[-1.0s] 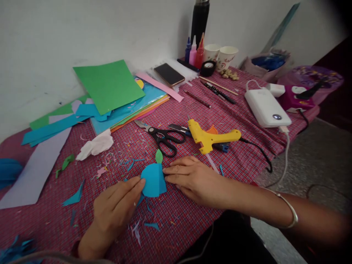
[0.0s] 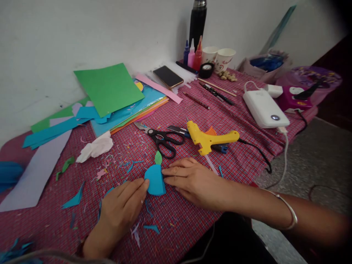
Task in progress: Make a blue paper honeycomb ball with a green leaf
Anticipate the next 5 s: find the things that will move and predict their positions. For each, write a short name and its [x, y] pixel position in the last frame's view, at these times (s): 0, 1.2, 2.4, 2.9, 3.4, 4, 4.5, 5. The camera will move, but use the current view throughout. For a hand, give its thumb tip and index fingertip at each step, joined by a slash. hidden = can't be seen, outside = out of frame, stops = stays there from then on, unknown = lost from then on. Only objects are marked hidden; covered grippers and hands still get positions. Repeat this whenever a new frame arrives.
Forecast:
folded blue paper semicircle: hidden hidden hidden hidden [105, 208] [94, 217] [159, 221] hidden
left hand: [143, 190]/[148, 185] [147, 192]/[152, 186] [144, 196]/[153, 185] [144, 191]/[156, 187] [111, 211]/[118, 200] [106, 223]/[98, 231] [158, 243]/[159, 226] unknown
right hand: [174, 188]/[164, 186] [174, 187]/[162, 184] [174, 189]/[160, 187] [173, 189]/[158, 183] [173, 201]/[156, 194] [171, 201]/[157, 193] [162, 221]/[176, 223] [205, 174]/[196, 164]

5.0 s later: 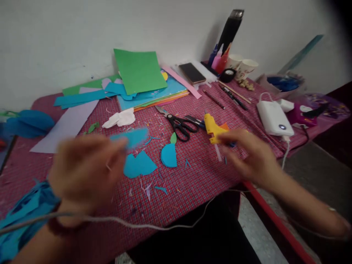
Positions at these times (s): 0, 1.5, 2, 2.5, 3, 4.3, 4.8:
yellow hot glue gun: [216, 131] [216, 131] [216, 131] [216, 131] [216, 131] [209, 141] [234, 127]
folded blue paper semicircle: hidden hidden hidden hidden [127, 147] [134, 139] [138, 140]
right hand: [219, 151]/[212, 143] [187, 169]/[175, 162] [189, 171]/[176, 163] [183, 169]/[169, 163] [202, 151]/[188, 141] [208, 150]/[200, 152] [228, 137]/[229, 126]

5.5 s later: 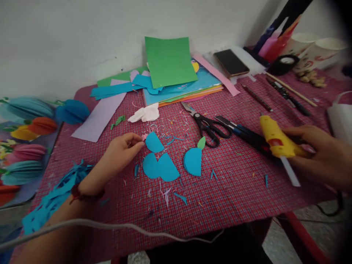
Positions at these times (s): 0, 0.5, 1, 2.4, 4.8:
yellow hot glue gun: [278, 139] [270, 147] [276, 151] [276, 151] [278, 138]
folded blue paper semicircle: [154, 143] [157, 141] [145, 156] [124, 159] [159, 153]
left hand: [144, 144]/[144, 142] [149, 147]/[151, 149] [136, 159]/[143, 154] [126, 163]/[127, 169] [157, 150]/[160, 151]
right hand: [273, 149]/[272, 133] [274, 158]/[269, 136] [285, 172]/[278, 146] [165, 164]/[163, 165] [281, 152]/[280, 139]

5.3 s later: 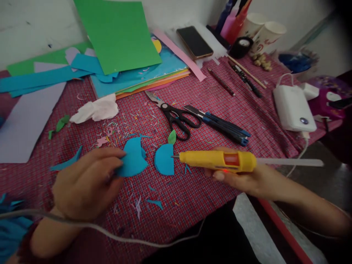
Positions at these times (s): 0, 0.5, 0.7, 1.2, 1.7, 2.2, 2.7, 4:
yellow hot glue gun: [221, 161] [241, 124] [257, 107] [256, 111] stops
black-handled scissors: [173, 114] [173, 114] [173, 114] [173, 114] [173, 114] [173, 114] [169, 112] [199, 144]
blue paper stack with green leaf: [164, 158] [164, 158] [164, 158] [168, 161] [169, 158] [163, 159] [138, 149] [134, 153]
folded blue paper semicircle: [131, 164] [155, 176] [158, 188] stops
left hand: [120, 174]/[123, 167] [167, 179]/[157, 178] [168, 160]/[161, 150] [168, 159]/[163, 157] [160, 156]/[172, 158] [165, 160]/[183, 154] [150, 134]/[144, 139] [147, 135]/[144, 133]
right hand: [212, 177]/[208, 168] [236, 133]/[242, 121] [251, 120]/[257, 103] [260, 118]/[255, 110] [183, 149]/[190, 156] [171, 145]/[178, 151] [178, 125]/[176, 116] [215, 154]/[193, 135]

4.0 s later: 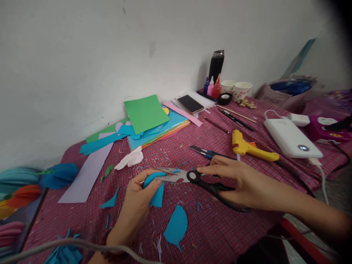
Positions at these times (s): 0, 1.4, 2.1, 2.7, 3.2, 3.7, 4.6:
black-handled scissors: [201, 180] [200, 181] [200, 180] [203, 181] [209, 174] [208, 173] [194, 146]
blue paper stack with green leaf: [156, 190] [159, 191] [160, 191] [162, 193] [163, 190] [164, 190] [179, 187]
left hand: [163, 176]/[162, 174] [164, 176]/[163, 177] [166, 175]/[164, 176] [168, 177]/[167, 176] [168, 180]/[163, 183] [168, 179]/[167, 177] [161, 181]/[161, 186]
right hand: [217, 188]/[195, 174] [216, 188]/[194, 176] [219, 188]/[194, 172] [220, 187]/[197, 174] [222, 185]/[203, 166] [221, 180]/[202, 165] [186, 175]/[185, 180]

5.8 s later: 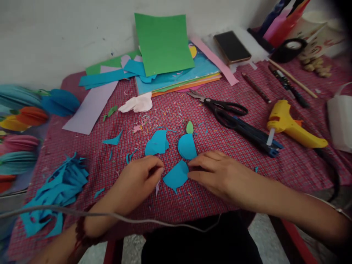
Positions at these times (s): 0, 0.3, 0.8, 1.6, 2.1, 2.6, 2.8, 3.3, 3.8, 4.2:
folded blue paper semicircle: [177, 175] [175, 173] [185, 191] [188, 175] [198, 206] [190, 202] [191, 190] [190, 182] [188, 160] [187, 145]
left hand: [164, 169]/[165, 174] [171, 179]/[166, 175] [168, 172]/[187, 182] [177, 174]/[173, 185] [171, 195]/[190, 194] [196, 200]/[197, 185] [190, 183]/[183, 190] [169, 184]/[179, 184] [168, 164]/[182, 163] [171, 150]/[182, 147]
right hand: [199, 179]/[187, 177] [196, 184]/[185, 177] [208, 174]/[198, 174] [192, 178]/[196, 183] [210, 207]/[205, 208] [198, 206]/[200, 204] [201, 189]/[199, 195] [189, 184]/[196, 185] [227, 157]/[227, 164] [240, 152]/[236, 154]

